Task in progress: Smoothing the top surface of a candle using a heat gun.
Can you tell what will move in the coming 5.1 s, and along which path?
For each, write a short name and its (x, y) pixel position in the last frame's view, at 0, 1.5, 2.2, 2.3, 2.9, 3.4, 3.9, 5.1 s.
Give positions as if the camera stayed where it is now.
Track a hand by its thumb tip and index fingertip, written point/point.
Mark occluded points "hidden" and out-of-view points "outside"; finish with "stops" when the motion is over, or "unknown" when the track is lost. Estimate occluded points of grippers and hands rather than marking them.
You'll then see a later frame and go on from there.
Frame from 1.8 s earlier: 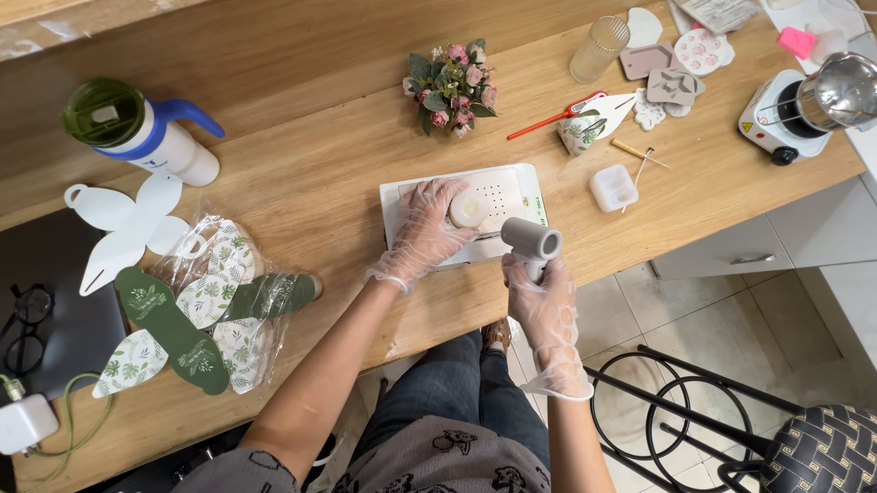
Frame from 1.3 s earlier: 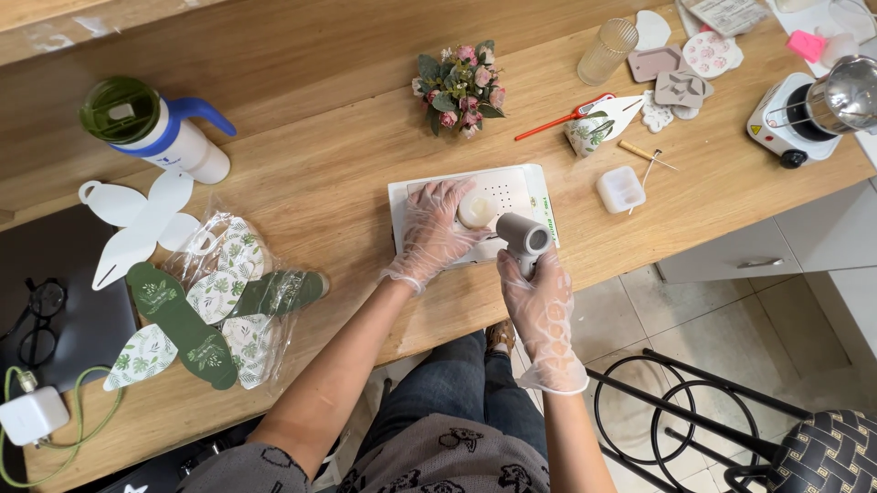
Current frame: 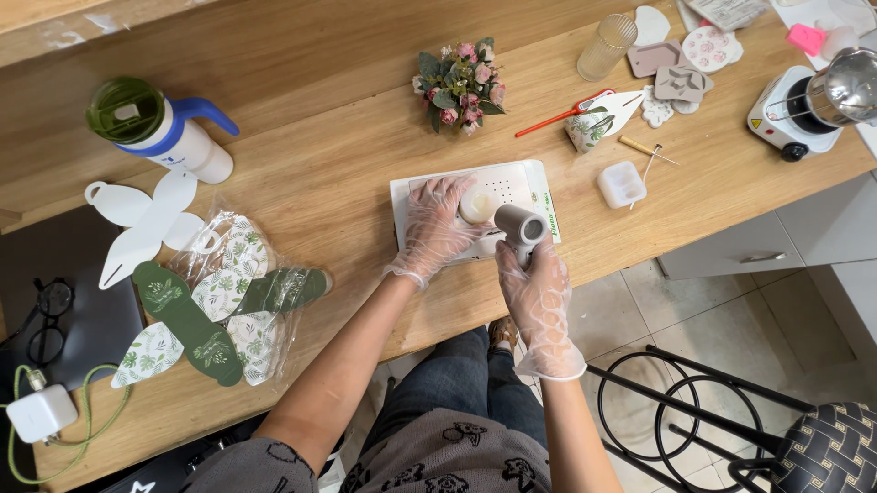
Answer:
white handheld heat gun: (522, 231) (515, 183) (523, 179) (524, 179) (525, 180) (509, 179) (500, 169) (524, 185)
left hand: (485, 227)/(475, 179) (493, 224)/(477, 174) (494, 222)/(473, 178) (494, 221)/(469, 175) (478, 225)/(479, 168) (480, 227)/(459, 150) (484, 226)/(463, 153) (470, 214)/(430, 140)
right hand: (498, 242)/(515, 236) (510, 214)/(529, 195) (516, 213)/(538, 193) (519, 213)/(539, 193) (516, 216)/(535, 198) (498, 211)/(518, 194) (490, 202)/(510, 185) (505, 219)/(523, 197)

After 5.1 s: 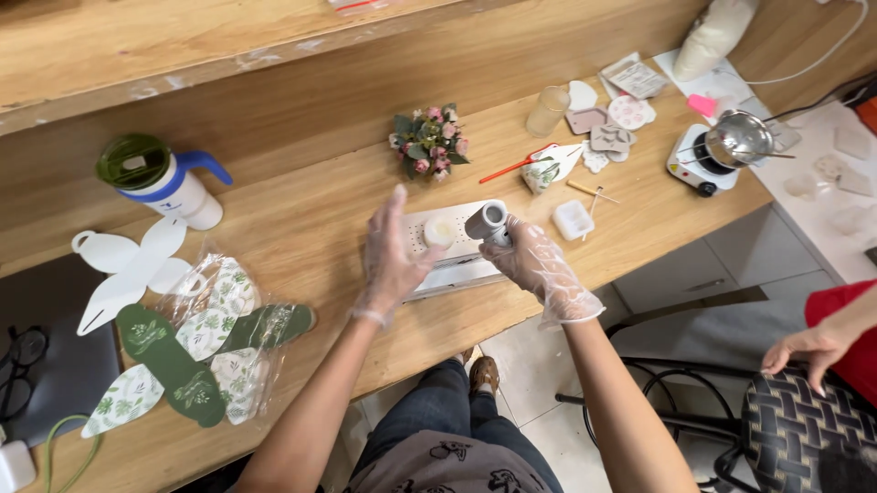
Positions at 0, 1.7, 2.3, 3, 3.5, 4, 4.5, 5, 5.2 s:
white handheld heat gun: (491, 225) (491, 236) (505, 245) (522, 262) (508, 259) (518, 248) stops
gold stirring spoon: (765, 153) (765, 153) (765, 153) (765, 153) (710, 163) (727, 151) (718, 158) stops
left hand: (447, 251)/(409, 190) (485, 387)/(519, 451) (505, 287)/(510, 277) (522, 244)/(534, 257) (505, 246)/(520, 259) (520, 229)/(525, 245) stops
right hand: (478, 254)/(491, 235) (482, 267)/(493, 249) (495, 265)/(504, 252) (682, 219)/(673, 216) (731, 172)/(727, 177) (733, 164)/(730, 158) (725, 178)/(719, 174) stops

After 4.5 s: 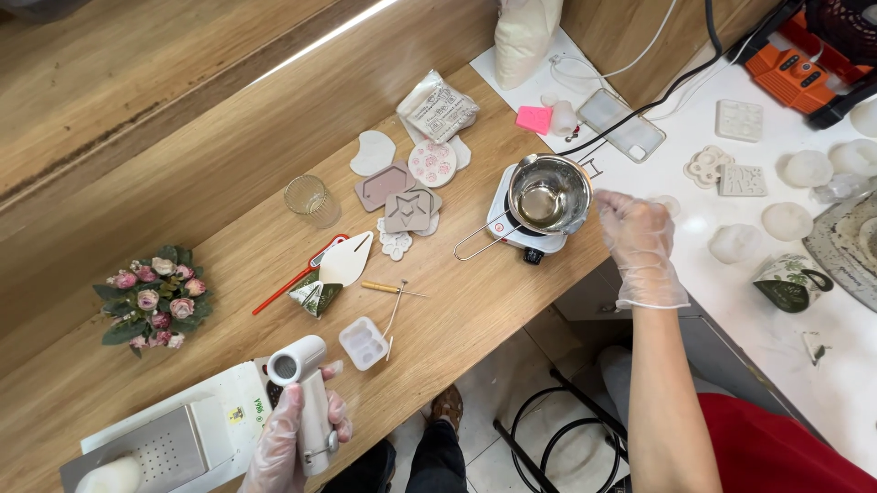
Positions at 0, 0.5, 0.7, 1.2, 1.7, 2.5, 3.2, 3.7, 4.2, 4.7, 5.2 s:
left hand: (294, 382)/(334, 369) (290, 385)/(330, 371) (291, 385)/(330, 371) (290, 386)/(332, 370) (290, 386)/(333, 371) (287, 389)/(329, 372) (284, 388)/(326, 372) (282, 392)/(324, 373) (284, 392)/(326, 373) stops

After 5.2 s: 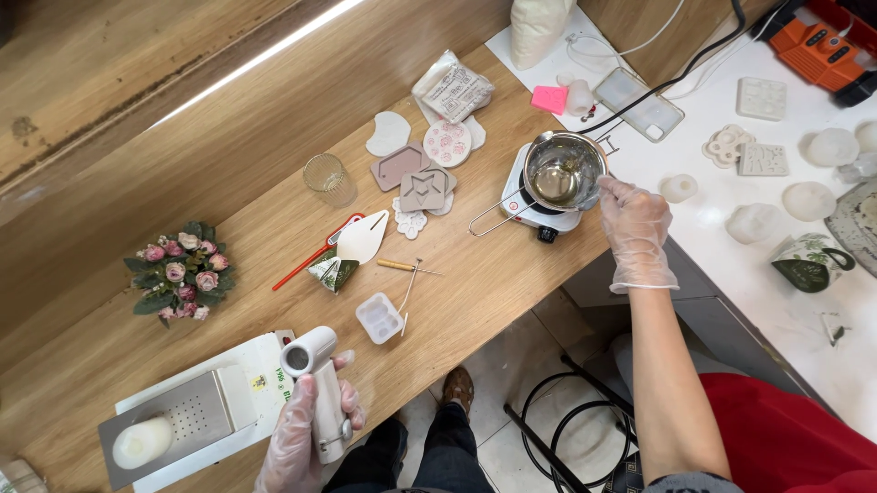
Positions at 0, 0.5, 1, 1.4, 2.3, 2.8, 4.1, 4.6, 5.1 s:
white handheld heat gun: (319, 383) (317, 385) (317, 386) (319, 387) (319, 390) (320, 391) (170, 442) (200, 424) (209, 417)
gold stirring spoon: (581, 170) (582, 167) (584, 170) (585, 169) (575, 169) (573, 164) (575, 195) (568, 199) (564, 200)
left hand: (304, 374)/(344, 357) (303, 376)/(343, 358) (302, 377)/(342, 359) (304, 378)/(342, 359) (304, 382)/(343, 360) (306, 383)/(345, 363) (146, 436)/(202, 407) (176, 417)/(224, 392) (189, 409)/(236, 387)
right hand: (608, 191)/(604, 180) (606, 188)/(601, 176) (614, 189)/(604, 172) (614, 185)/(607, 170) (607, 182)/(596, 167) (599, 177)/(587, 165) (600, 185)/(593, 188) (590, 190)/(614, 169) (500, 227)/(494, 223)

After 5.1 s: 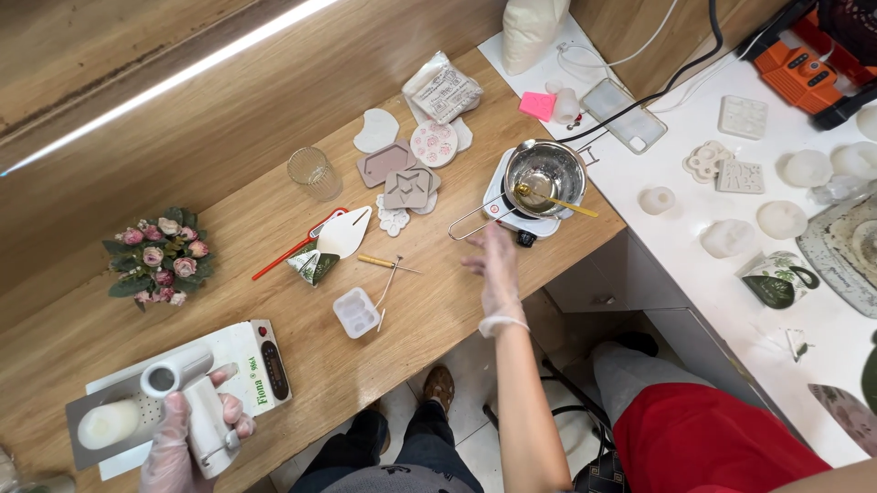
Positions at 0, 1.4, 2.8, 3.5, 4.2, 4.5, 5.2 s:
white handheld heat gun: (195, 401) (215, 397) (205, 406) stops
gold stirring spoon: (556, 201) (551, 199) (572, 177) (572, 167) (569, 160) (563, 160) (564, 182)
left hand: (174, 391)/(223, 373) (195, 386)/(241, 370) (186, 397)/(235, 377) stops
right hand: (493, 225)/(488, 222) (582, 211)/(576, 217) (602, 170)/(602, 184) (608, 154)/(610, 172) (601, 150)/(601, 165) (586, 147)/(586, 157) (592, 177)/(588, 187)

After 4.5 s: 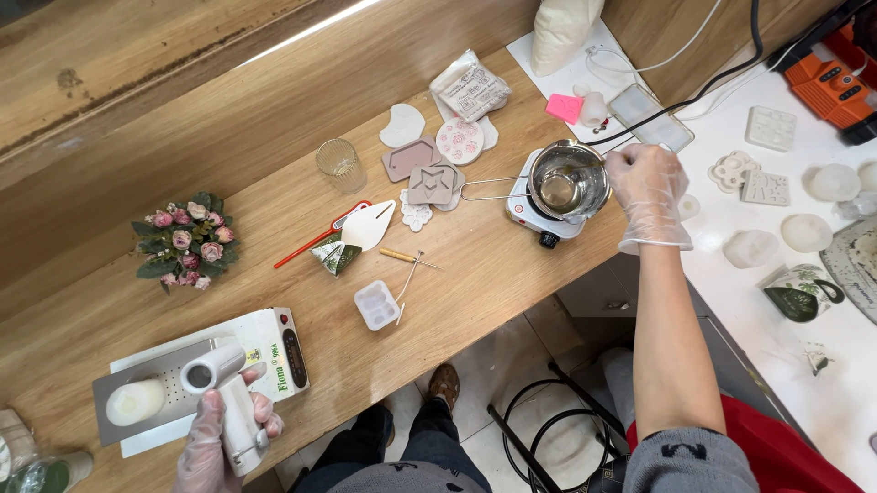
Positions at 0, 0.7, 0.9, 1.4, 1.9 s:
gold stirring spoon: (591, 166) (590, 188) (582, 191) stops
right hand: (616, 154)/(614, 163) (619, 184)/(615, 193) (611, 184)/(606, 199) (613, 184)/(607, 199) (610, 181)/(605, 207)

